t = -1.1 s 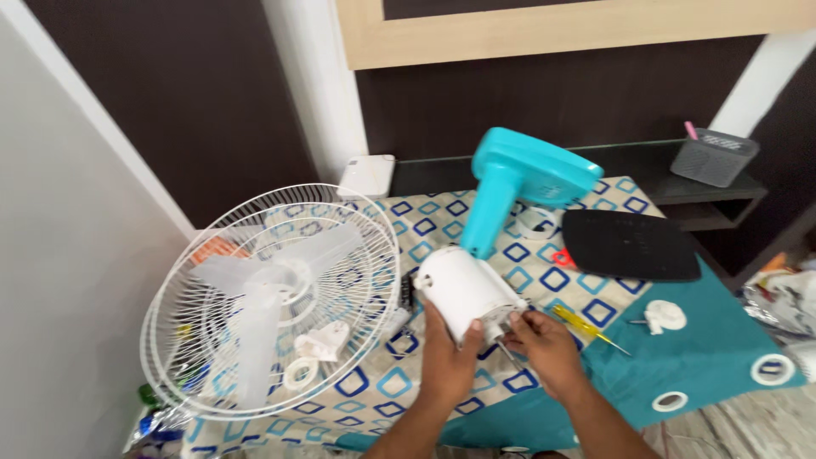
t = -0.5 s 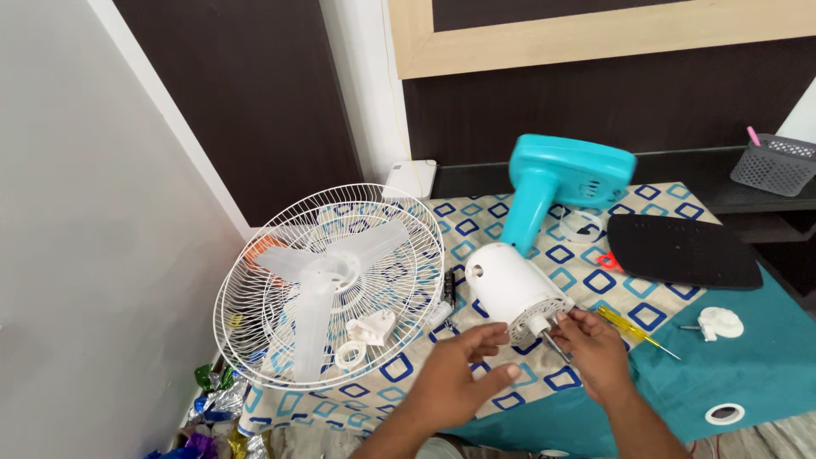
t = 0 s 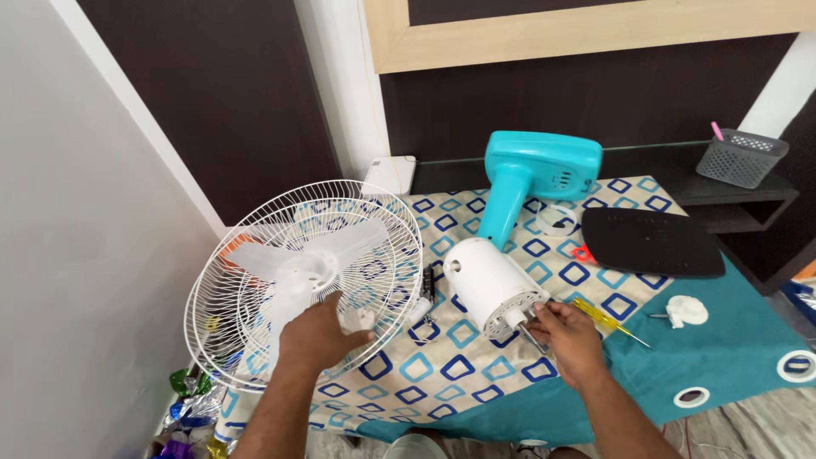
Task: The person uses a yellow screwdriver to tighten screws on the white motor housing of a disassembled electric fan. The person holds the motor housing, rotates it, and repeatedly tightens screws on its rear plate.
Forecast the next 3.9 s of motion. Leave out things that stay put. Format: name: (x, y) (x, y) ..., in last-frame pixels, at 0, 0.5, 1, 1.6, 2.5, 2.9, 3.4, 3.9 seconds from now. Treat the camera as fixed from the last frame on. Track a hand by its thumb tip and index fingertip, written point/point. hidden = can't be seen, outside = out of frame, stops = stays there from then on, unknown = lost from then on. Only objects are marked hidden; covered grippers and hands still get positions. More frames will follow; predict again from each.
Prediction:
white fan motor housing: (492, 288) (492, 289) (497, 284) (497, 284) (488, 278) (475, 286) stops
white plastic neck bracket: (354, 319) (341, 295) (507, 349) (577, 361) (586, 318) (565, 286) (553, 265) (519, 270)
left hand: (371, 340)/(335, 291) (357, 313)/(329, 281) (478, 337)/(509, 339) (552, 360)/(553, 363) (535, 338)/(521, 281) (508, 331)/(499, 290) stops
right hand: (540, 306)/(534, 308) (548, 307)/(542, 307) (599, 325)/(583, 319) (587, 354)/(567, 350) (595, 329)/(584, 318) (579, 294)/(585, 286) (559, 274)/(575, 258) (525, 284)/(539, 259)

